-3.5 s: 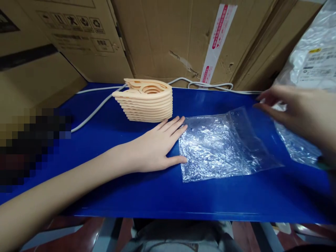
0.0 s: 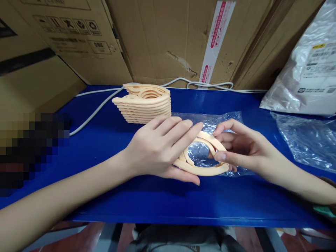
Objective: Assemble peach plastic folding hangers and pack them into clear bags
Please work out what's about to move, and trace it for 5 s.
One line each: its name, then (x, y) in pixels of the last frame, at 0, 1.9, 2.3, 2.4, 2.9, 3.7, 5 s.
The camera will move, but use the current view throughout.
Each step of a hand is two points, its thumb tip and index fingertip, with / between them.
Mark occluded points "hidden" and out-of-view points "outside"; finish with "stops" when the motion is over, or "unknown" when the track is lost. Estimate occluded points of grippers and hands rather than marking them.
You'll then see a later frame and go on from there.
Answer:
clear plastic bag: (220, 137) (212, 146) (214, 149) (214, 149) (215, 150) (213, 151) (212, 151)
peach folding hanger: (197, 153) hidden (275, 131) (267, 135) (227, 136) (204, 130) (198, 129)
left hand: (200, 178)/(201, 128) (176, 135)/(177, 126) (173, 138)/(174, 133) (171, 139)/(174, 135) (176, 161)/(179, 133) (178, 165)/(187, 135) (178, 167)/(180, 137)

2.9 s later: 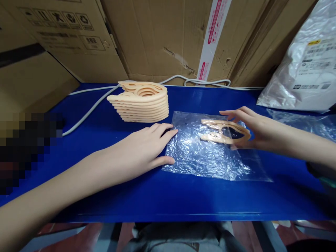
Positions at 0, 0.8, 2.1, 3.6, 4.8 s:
clear plastic bag: (213, 147) (211, 148) (210, 148) (208, 140) (212, 146)
peach folding hanger: (225, 132) (202, 127) (196, 126) (194, 117) (194, 117)
peach folding hanger: (140, 91) (140, 91) (140, 91) (140, 91) (196, 136)
left hand: (174, 158)/(177, 131) (177, 163)/(185, 133) (177, 165)/(178, 135) (154, 103)/(142, 81) (193, 163)/(191, 109)
right hand: (227, 142)/(218, 113) (217, 134)/(214, 110) (217, 130)/(215, 115) (232, 148)/(218, 115) (221, 136)/(232, 128)

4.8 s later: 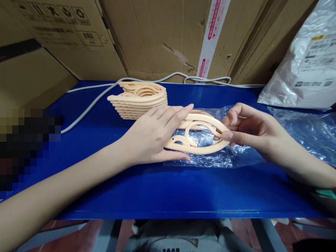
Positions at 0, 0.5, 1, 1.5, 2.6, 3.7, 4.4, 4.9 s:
clear plastic bag: (213, 143) (213, 143) (213, 143) (213, 143) (213, 143) (210, 139) stops
peach folding hanger: (195, 134) (199, 139) (197, 137) (196, 137) (202, 134) (266, 121) (219, 143) (200, 146)
left hand: (193, 161)/(191, 106) (195, 154)/(193, 115) (194, 166)/(196, 111) (191, 154)/(193, 113) (191, 125)/(189, 115) (180, 166)/(188, 122) (182, 167)/(185, 119) (186, 162)/(190, 121)
right hand: (221, 133)/(232, 125) (215, 146)/(211, 124) (217, 135)/(212, 112) (215, 136)/(212, 115) (208, 154)/(202, 119) (264, 130)/(255, 100) (233, 151)/(220, 113) (227, 147)/(211, 118)

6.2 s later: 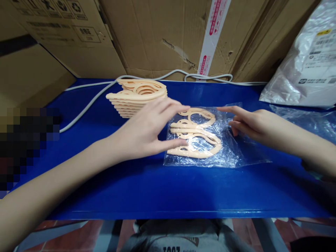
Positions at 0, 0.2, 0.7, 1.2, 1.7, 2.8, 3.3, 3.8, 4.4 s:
peach folding hanger: (139, 89) (139, 89) (140, 89) (145, 92) (193, 147) (202, 136) (220, 126) (215, 124) (211, 123)
left hand: (187, 143)/(188, 110) (168, 107)/(164, 76) (156, 103)/(145, 79) (166, 115)/(149, 78) (201, 175)/(199, 124) (197, 159)/(198, 114) (199, 152)/(197, 108) (182, 131)/(184, 128) (180, 132)/(184, 128)
right hand: (229, 123)/(216, 109) (231, 122)/(219, 106) (227, 125)/(219, 107) (226, 124)/(219, 111) (212, 154)/(224, 149) (214, 159)/(209, 115) (219, 149)/(213, 106) unknown

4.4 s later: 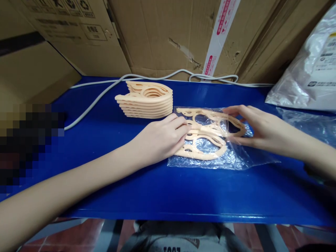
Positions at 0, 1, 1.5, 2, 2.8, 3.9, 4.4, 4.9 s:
peach folding hanger: (216, 125) (202, 118) stops
left hand: (185, 134)/(188, 129) (175, 127)/(172, 129) (171, 127)/(171, 129) (171, 125)/(170, 127) (172, 124)/(171, 124) (172, 122)/(168, 125) (175, 103)/(167, 104) (163, 103)/(147, 80)
right hand: (228, 135)/(224, 112) (218, 126)/(219, 105) (218, 127)/(217, 107) (218, 126)/(216, 107) (218, 126)/(215, 108) (219, 125)/(216, 107) (218, 125)/(216, 107) (231, 119)/(226, 100)

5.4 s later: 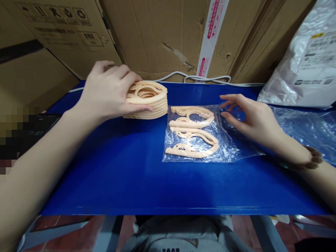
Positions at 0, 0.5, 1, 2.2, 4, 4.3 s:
peach folding hanger: (142, 92) (188, 133) (195, 127) (272, 115) hidden (197, 142)
left hand: (157, 102)/(139, 80) (192, 146)/(185, 107) (189, 149)/(187, 100) (192, 155)/(194, 109) (178, 159)/(153, 157) (181, 157)/(156, 157)
right hand: (224, 112)/(220, 98) (212, 136)/(226, 128) (218, 134)/(230, 121) (259, 118)/(264, 91) unknown

